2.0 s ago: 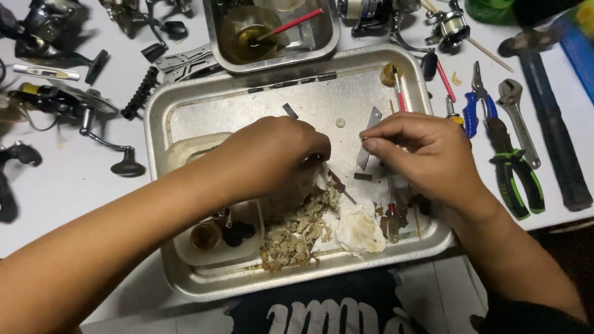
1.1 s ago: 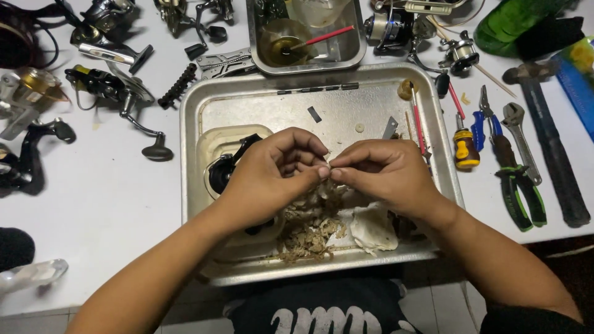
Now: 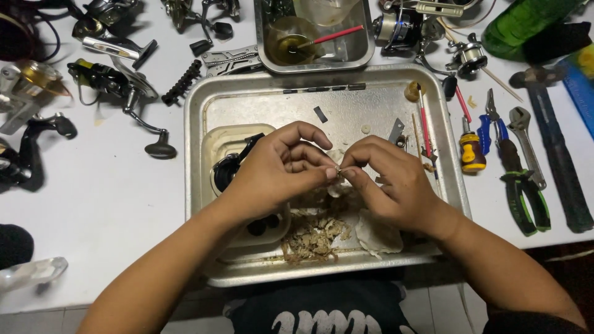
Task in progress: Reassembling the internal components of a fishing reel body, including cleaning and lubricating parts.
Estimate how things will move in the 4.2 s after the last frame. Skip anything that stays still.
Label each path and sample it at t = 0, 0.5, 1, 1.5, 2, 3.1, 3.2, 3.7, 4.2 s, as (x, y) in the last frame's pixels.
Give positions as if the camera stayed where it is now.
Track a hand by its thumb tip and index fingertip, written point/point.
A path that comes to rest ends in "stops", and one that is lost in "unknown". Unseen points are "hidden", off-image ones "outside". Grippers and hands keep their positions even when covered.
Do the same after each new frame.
small white plastic gear: (366, 130) (366, 130) (366, 130) (366, 130) (366, 130) hidden hidden (375, 111) (304, 93)
crumpled stained tissue: (336, 181) (339, 177) (339, 177) (345, 184) (356, 196) (339, 196) stops
tiny metal washer: (339, 171) (343, 175) (346, 170) (349, 175) (371, 154) (415, 108) (419, 108) (425, 108) (334, 73)
left hand: (334, 176)/(329, 152) (339, 184)/(345, 151) (339, 177)/(334, 150) (348, 186)/(350, 153) (347, 229)/(362, 206) (358, 131)/(362, 126) (361, 128)/(362, 125) (372, 118)/(376, 112) (297, 97)/(309, 92)
right hand: (349, 170)/(345, 169) (346, 177)/(347, 165) (346, 185)/(350, 169) (353, 179)/(353, 177) (375, 157)/(368, 147) (423, 116)/(418, 99) (426, 116)/(424, 99) (433, 111)/(431, 100) (338, 81)/(336, 67)

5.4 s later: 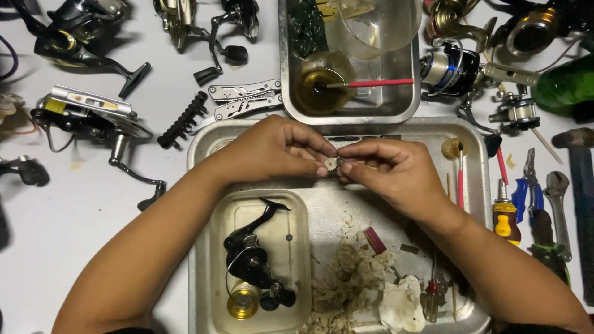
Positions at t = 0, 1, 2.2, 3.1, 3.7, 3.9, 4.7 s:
left hand: (324, 176)/(336, 156) (320, 170)/(333, 155) (320, 172)/(334, 154) (321, 167)/(333, 146) (318, 165)/(334, 138) stops
right hand: (344, 172)/(340, 154) (342, 171)/(339, 148) (338, 170)/(335, 157) (335, 167)/(340, 149) stops

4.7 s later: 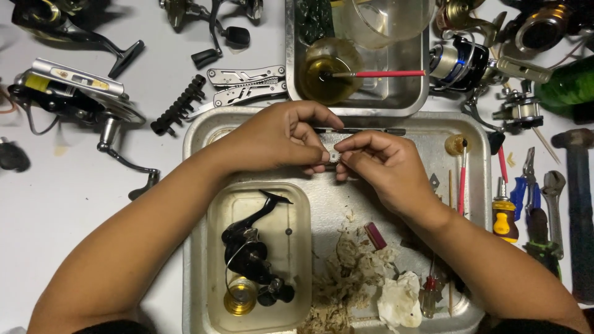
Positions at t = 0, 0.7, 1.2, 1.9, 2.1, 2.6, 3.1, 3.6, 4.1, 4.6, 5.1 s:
small white plastic gear: (334, 157) (335, 157) (335, 154) (333, 159) (336, 158) (364, 156) (339, 190) (321, 198) (303, 206) (287, 213) (287, 213)
black spinning reel body: (247, 253) (247, 253) (247, 253) (247, 253) (247, 253) (247, 253) (247, 253) (247, 253) (247, 253) (250, 253) (240, 265)
left hand: (324, 159)/(341, 127) (326, 160)/(342, 125) (327, 156)/(343, 123) (326, 161)/(343, 126) (330, 162)/(347, 122) (359, 171)/(361, 116) (277, 170)/(286, 157) (206, 207)/(217, 193) (198, 247)/(206, 202) (260, 297)/(263, 226) (261, 299)/(254, 241)
right hand: (343, 157)/(337, 148) (345, 156)/(336, 146) (333, 168)/(331, 144) (329, 169)/(329, 150) (332, 168)/(333, 149) (371, 172)/(357, 147) (344, 197)/(331, 194) (279, 234)/(291, 237) (288, 220)/(290, 230) (336, 206)/(332, 201) (396, 201)/(389, 187)

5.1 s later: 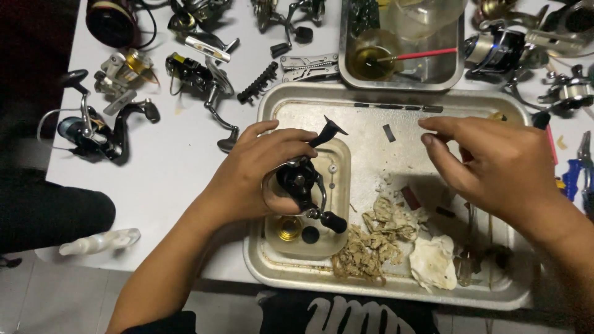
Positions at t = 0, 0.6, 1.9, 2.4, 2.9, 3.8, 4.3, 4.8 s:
black spinning reel body: (299, 177) (384, 93) (322, 76) (324, 90) (338, 94) (347, 97) (351, 101) (365, 122)
small silver ring wrench: hidden (487, 200) (487, 200) (487, 200) (487, 200) (474, 191) (506, 206) (455, 140)
left hand: (311, 209)/(312, 151) (399, 134)/(408, 62) (337, 107)/(336, 46) (345, 119)/(341, 61) (343, 118)/(357, 68) (353, 127)/(367, 72) (358, 134)/(374, 75) (374, 154)/(394, 97)
right hand: (428, 139)/(422, 130) outside (555, 244)/(547, 229) (554, 225)/(561, 207) (472, 207)/(481, 198) (472, 210)/(485, 217) (512, 209)/(505, 205) (466, 158)/(456, 131)

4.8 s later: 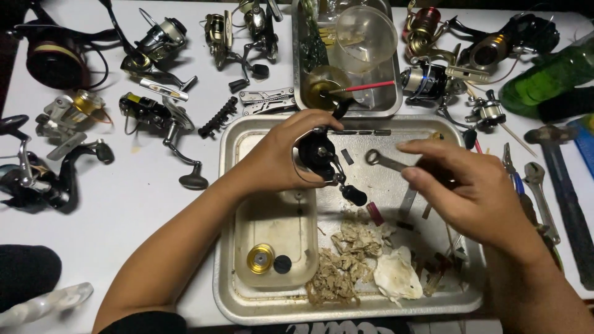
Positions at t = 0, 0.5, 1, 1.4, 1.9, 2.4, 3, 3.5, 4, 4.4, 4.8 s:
black spinning reel body: (318, 152) (322, 162) (322, 160) (322, 161) (318, 149) (312, 143) (285, 121) (286, 123) (311, 132) (336, 152) (333, 148)
small silver ring wrench: (394, 165) (344, 163) (344, 162) (343, 163) (391, 144) (493, 115) (418, 251) (389, 274) (402, 273) stops
left hand: (329, 180)/(341, 129) (332, 194)/(347, 141) (334, 187)/(343, 143) (333, 190)/(343, 143) (326, 176)/(335, 131) (317, 171)/(327, 124) (308, 146)/(293, 98) (308, 150)/(295, 98) (320, 162)/(329, 114) (346, 185)/(354, 141) (348, 185)/(348, 136)
right hand: (408, 178)/(397, 155) (365, 176)/(345, 161) (364, 175)/(342, 162) (364, 176)/(343, 162) (404, 153)/(392, 142) (484, 139)/(491, 118) (425, 258)/(418, 246) (398, 280)/(391, 268) (424, 232)/(417, 220) (381, 180)/(381, 163) (361, 214)/(359, 184)

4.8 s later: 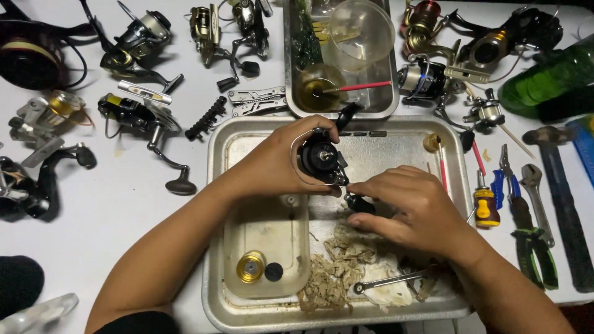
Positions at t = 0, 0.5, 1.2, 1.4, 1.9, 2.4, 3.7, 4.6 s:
black spinning reel body: (321, 156) (321, 158) (319, 158) (320, 160) (321, 163) (310, 163) (319, 160) (321, 150)
left hand: (337, 195)/(336, 143) (335, 197)/(338, 138) (336, 194)/(336, 137) (336, 190)/(336, 138) (334, 194)/(336, 142) (315, 191)/(322, 149) (330, 191)/(333, 149) (327, 184)/(334, 136)
right hand: (350, 224)/(349, 192) (349, 220)/(346, 197) (349, 220)/(345, 194) (350, 213)/(345, 194) (350, 215)/(347, 197) (350, 218)/(345, 195) (351, 213)/(350, 194) (366, 203)/(366, 162)

